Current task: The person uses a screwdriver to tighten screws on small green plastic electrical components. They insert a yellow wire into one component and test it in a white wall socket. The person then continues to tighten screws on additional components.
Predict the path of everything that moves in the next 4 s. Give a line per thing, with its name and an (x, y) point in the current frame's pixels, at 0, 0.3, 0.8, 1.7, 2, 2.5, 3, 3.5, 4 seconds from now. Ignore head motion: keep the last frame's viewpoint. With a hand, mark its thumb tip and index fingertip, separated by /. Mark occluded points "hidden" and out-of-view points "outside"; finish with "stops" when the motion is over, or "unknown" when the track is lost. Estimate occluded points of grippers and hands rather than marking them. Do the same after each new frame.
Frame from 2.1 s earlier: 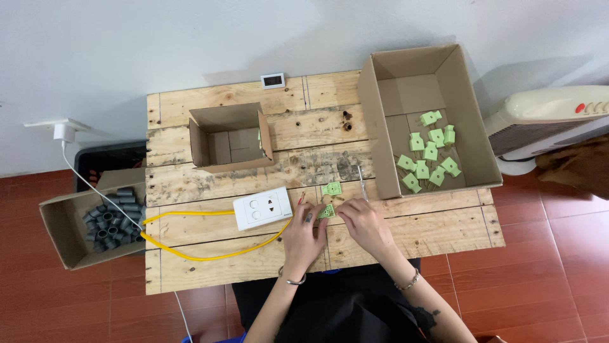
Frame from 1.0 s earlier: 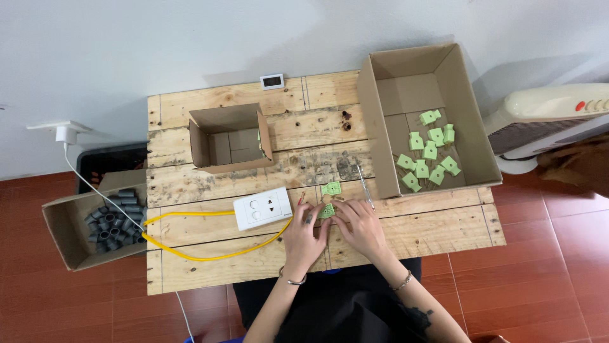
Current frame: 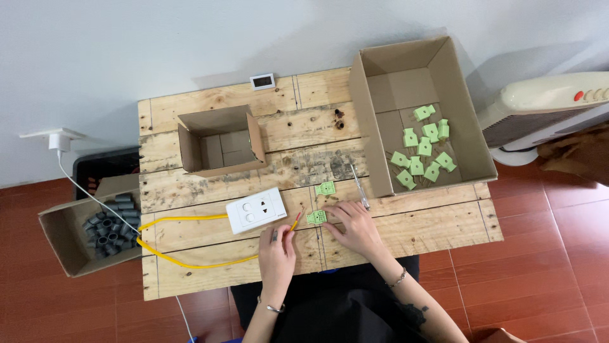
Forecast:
yellow cable: (193, 267) (195, 260) (195, 255) (195, 250) stops
left hand: (289, 232)/(288, 231) (290, 236)/(299, 233) (296, 230)/(301, 231) (304, 226)/(303, 227) (298, 227)/(303, 224) stops
right hand: (322, 223)/(323, 209) (323, 224)/(322, 209) (323, 224)/(322, 213) (322, 225)/(321, 213) (323, 224)/(322, 218) (325, 226)/(323, 223) (322, 225)/(318, 214) (321, 225)/(317, 216) (322, 225)/(320, 221)

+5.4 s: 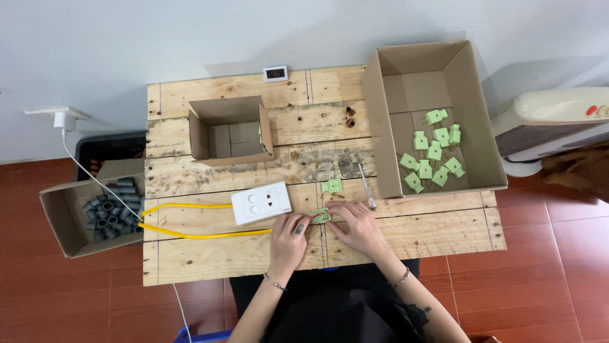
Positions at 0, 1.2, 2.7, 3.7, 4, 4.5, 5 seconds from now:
small brass plug pin: hidden (338, 206) (329, 219) (325, 220) (326, 220) stops
right hand: (328, 221)/(326, 215) (344, 207)/(341, 207) (334, 216)/(333, 223) (328, 221)/(333, 223) (329, 222)/(332, 223) (339, 199)/(338, 198) (338, 201)/(335, 196)

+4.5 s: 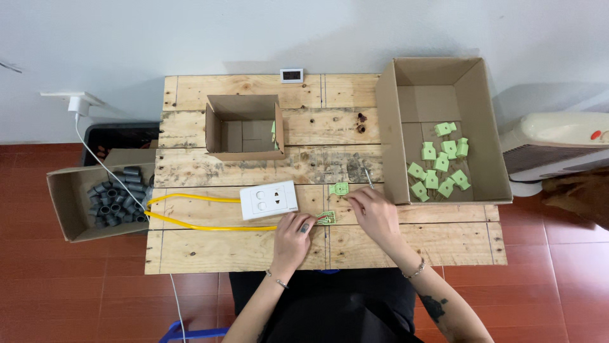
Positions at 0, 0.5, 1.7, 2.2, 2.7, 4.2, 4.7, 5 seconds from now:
small brass plug pin: (344, 198) (343, 198) (338, 210) (332, 214) stops
right hand: (347, 201)/(345, 200) (346, 203)/(342, 198) (344, 215)/(341, 220) (332, 219)/(335, 221) stops

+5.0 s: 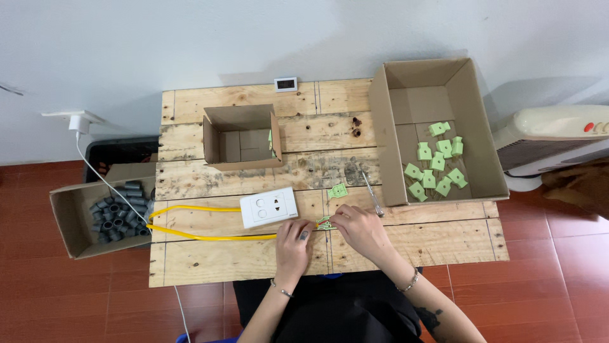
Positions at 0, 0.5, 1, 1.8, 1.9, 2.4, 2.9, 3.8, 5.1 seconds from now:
green plug cover half: (338, 191) (338, 191) (335, 193) (348, 203) (347, 202) (342, 207) (326, 223) (325, 225) (329, 222)
left hand: (304, 231)/(314, 224) (306, 232)/(314, 226) (304, 232)/(313, 227) (303, 234)/(313, 226) (303, 234)/(313, 226) (304, 235)/(314, 225) (305, 232)/(314, 226) (304, 234)/(312, 227) (326, 227)/(323, 222)
right hand: (333, 222)/(334, 222) (335, 222)/(336, 223) (342, 200)/(333, 189) (350, 212)/(346, 201) (350, 211)/(347, 201) (345, 215)/(340, 202) (331, 231)/(326, 220) (330, 233)/(328, 223) (332, 227)/(331, 217)

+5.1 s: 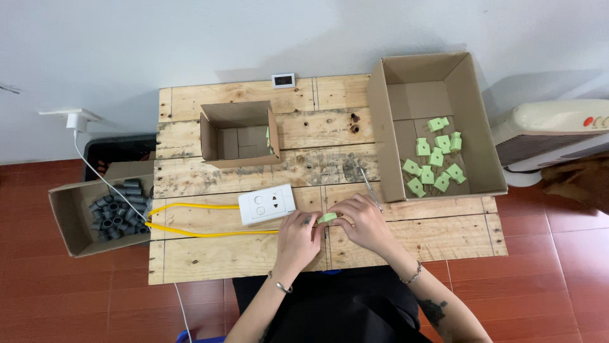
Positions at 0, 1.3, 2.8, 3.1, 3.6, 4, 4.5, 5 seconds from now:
left hand: (325, 223)/(321, 218) (326, 201)/(326, 203) (323, 207)/(323, 205) (324, 207)/(322, 206) (324, 207)/(322, 208) (326, 207)/(322, 207) (325, 217)/(322, 216) (329, 221)/(324, 218)

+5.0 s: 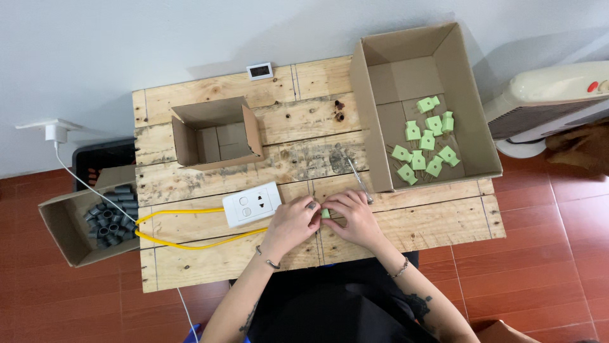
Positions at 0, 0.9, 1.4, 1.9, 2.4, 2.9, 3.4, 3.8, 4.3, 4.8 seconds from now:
green plug base half: (324, 214) (324, 215) (325, 214) (323, 214) (322, 214) (321, 214) (320, 214) (319, 215) (308, 217) (313, 217)
green plug cover half: (324, 213) (324, 214) (325, 213) (323, 213) (322, 213) (321, 213) (320, 213) (319, 214) (308, 215) (313, 215)
yellow cable: (192, 248) (192, 247) (192, 247) (192, 248) (192, 247) (191, 248) (191, 248) (190, 250) (188, 262) (187, 251)
left hand: (318, 217)/(313, 215) (319, 221)/(313, 217) (316, 224)/(316, 222) (314, 224)/(310, 221) (312, 223)/(308, 222) (315, 225)/(314, 219) (317, 224)/(317, 220) (319, 221)/(317, 222) (309, 226)/(307, 221) (317, 224)/(314, 214)
right hand: (323, 220)/(322, 208) (322, 220)/(322, 208) (321, 220)/(321, 208) (320, 220)/(321, 209) (321, 219)/(321, 208) (320, 221)/(321, 209) (322, 220)/(320, 209) (316, 192)/(314, 192) (323, 187)/(323, 184) (323, 216)/(318, 212)

